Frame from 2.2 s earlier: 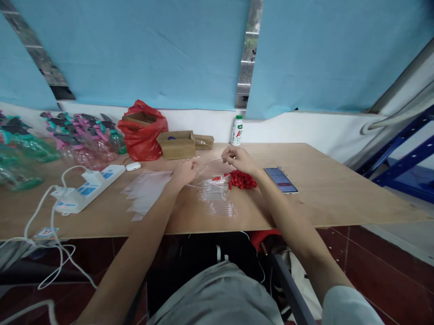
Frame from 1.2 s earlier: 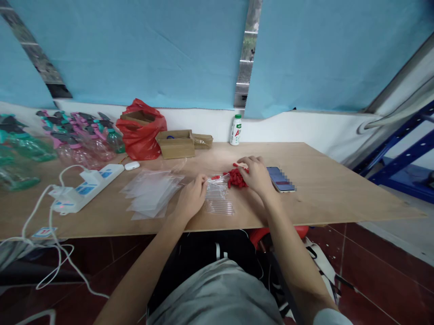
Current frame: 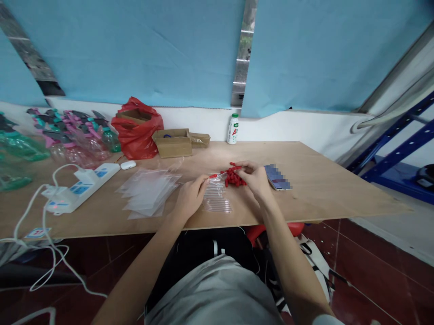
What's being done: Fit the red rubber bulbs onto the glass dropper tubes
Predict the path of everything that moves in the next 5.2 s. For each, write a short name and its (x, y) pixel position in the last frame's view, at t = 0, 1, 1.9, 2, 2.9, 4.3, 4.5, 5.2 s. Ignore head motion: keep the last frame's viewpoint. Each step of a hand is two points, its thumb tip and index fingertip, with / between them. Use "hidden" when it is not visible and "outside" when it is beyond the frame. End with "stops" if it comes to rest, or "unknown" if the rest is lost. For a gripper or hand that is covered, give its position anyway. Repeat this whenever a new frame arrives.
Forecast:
red rubber bulb: (237, 170) (210, 179) (213, 183) (212, 182) (218, 179) (213, 180) stops
left hand: (207, 181)/(210, 181) (206, 181)/(212, 180) (209, 186)/(215, 185) (210, 186)/(214, 185) (208, 181)/(212, 183) (181, 163)/(190, 181) stops
right hand: (235, 170)/(234, 164) (211, 182)/(210, 179) (211, 184)/(209, 182) (211, 184)/(210, 181) (220, 180)/(220, 179) (215, 182)/(215, 180) stops

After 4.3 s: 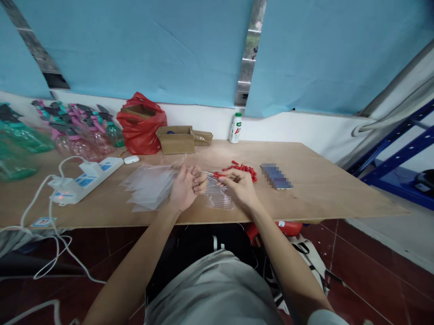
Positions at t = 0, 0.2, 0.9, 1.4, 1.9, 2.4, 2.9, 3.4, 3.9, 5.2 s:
left hand: (186, 158)/(194, 176) (187, 158)/(195, 176) (189, 160)/(196, 177) (189, 161)/(196, 178) (189, 160)/(196, 177) (190, 161)/(196, 178) (190, 162)/(198, 178) (204, 171)/(208, 171) (210, 175)/(213, 176) (189, 170)/(189, 170)
right hand: (218, 178)/(218, 176) (218, 178)/(219, 177) (219, 178)/(219, 178) (219, 179)/(219, 178) (219, 178)/(218, 178) (218, 179)/(218, 179) (220, 176)/(219, 174) (217, 178)/(217, 173) (215, 180)/(215, 177) (211, 171)/(209, 172)

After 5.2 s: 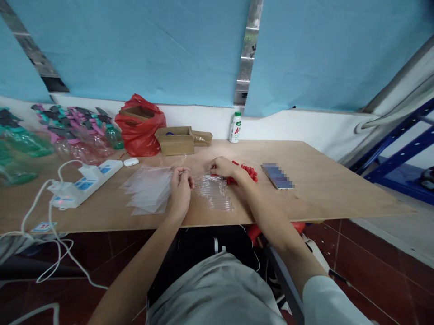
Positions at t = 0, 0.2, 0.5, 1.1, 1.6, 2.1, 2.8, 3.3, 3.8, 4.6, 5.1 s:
red rubber bulb: hidden hidden hidden (227, 204) (227, 212) (225, 215) (227, 213) (226, 209) stops
left hand: (188, 172)/(188, 172) (188, 172)/(188, 172) (187, 172)/(188, 172) (180, 172)/(183, 172) (179, 172)/(183, 172) (181, 172)/(184, 172) (181, 172)/(184, 173) (193, 175)/(195, 173) (201, 182)/(204, 179) (169, 166)/(164, 163) (179, 165)/(183, 162)
right hand: (211, 173)/(209, 174) (212, 175)/(210, 175) (214, 174)/(213, 173) (222, 206)/(222, 208) (221, 214)/(220, 213) (220, 214)/(220, 214) (221, 211)/(221, 212) (220, 191)/(220, 191) (203, 157)/(202, 157) (203, 163)/(202, 166) (203, 164)/(204, 166)

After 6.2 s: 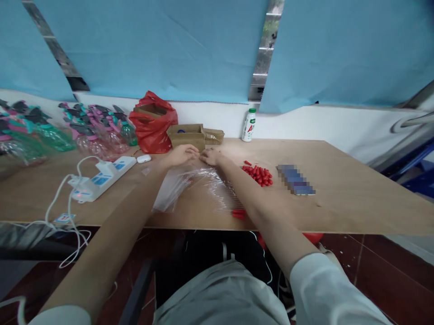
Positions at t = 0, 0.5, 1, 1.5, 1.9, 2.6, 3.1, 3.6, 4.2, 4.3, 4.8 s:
clear glass dropper tube: hidden hidden hidden (198, 155) (213, 159) (222, 172) (215, 177) (219, 180) stops
right hand: (201, 158)/(201, 155) (195, 157)/(197, 156) (202, 164)/(202, 165) (207, 164)/(204, 165) (222, 155)/(220, 156) (232, 168)/(227, 163) (256, 172)/(249, 172) (248, 179)/(247, 176) (247, 177)/(247, 177) (248, 177)/(247, 176) (246, 171)/(245, 172)

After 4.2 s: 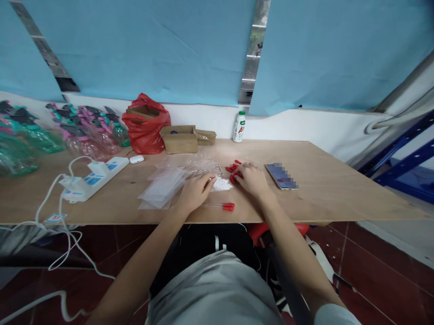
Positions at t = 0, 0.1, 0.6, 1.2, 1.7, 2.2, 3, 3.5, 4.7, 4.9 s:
red rubber bulb: hidden hidden (235, 167) (217, 173) (219, 176) (220, 179) stops
left hand: (214, 180)/(216, 181) (213, 179)/(215, 180) (212, 178)/(215, 179) (209, 176)/(213, 178) (212, 178)/(215, 177) (213, 182)/(217, 185) (215, 182)/(215, 191) (217, 182)/(220, 186) (217, 183)/(222, 186) (216, 181)/(218, 187)
right hand: (237, 175)/(237, 174) (238, 174)/(237, 174) (235, 168)/(234, 169) (216, 179)/(217, 174) (216, 178)/(220, 175) (216, 182)/(218, 179) (218, 184)/(220, 183) (218, 183)/(219, 182) stops

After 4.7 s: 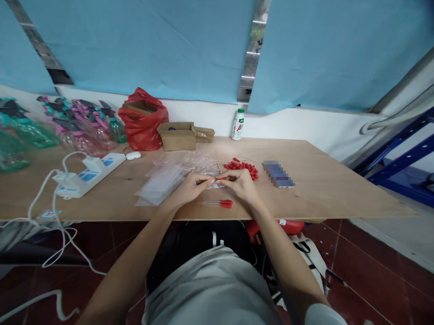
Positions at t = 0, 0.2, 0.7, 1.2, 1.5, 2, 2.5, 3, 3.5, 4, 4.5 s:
clear glass dropper tube: (211, 181) (209, 178) (207, 173) (208, 175) (208, 176) (209, 171) (206, 167) stops
red rubber bulb: (220, 179) (218, 178) (217, 173) (217, 175) (217, 176) (219, 172) (216, 168) (215, 170) stops
left hand: (214, 181)/(220, 183) (213, 178)/(216, 184) (211, 174)/(209, 177) (213, 176)/(210, 178) (211, 178)/(210, 181) (207, 171)/(208, 170) (181, 154)/(197, 166) (186, 156)/(193, 171) stops
right hand: (216, 182)/(215, 180) (216, 182)/(214, 177) (214, 177)/(213, 172) (213, 176)/(214, 175) (212, 179)/(213, 176) (216, 175)/(216, 171) (217, 171)/(218, 169) (215, 172)/(216, 169) (215, 174)/(218, 173) stops

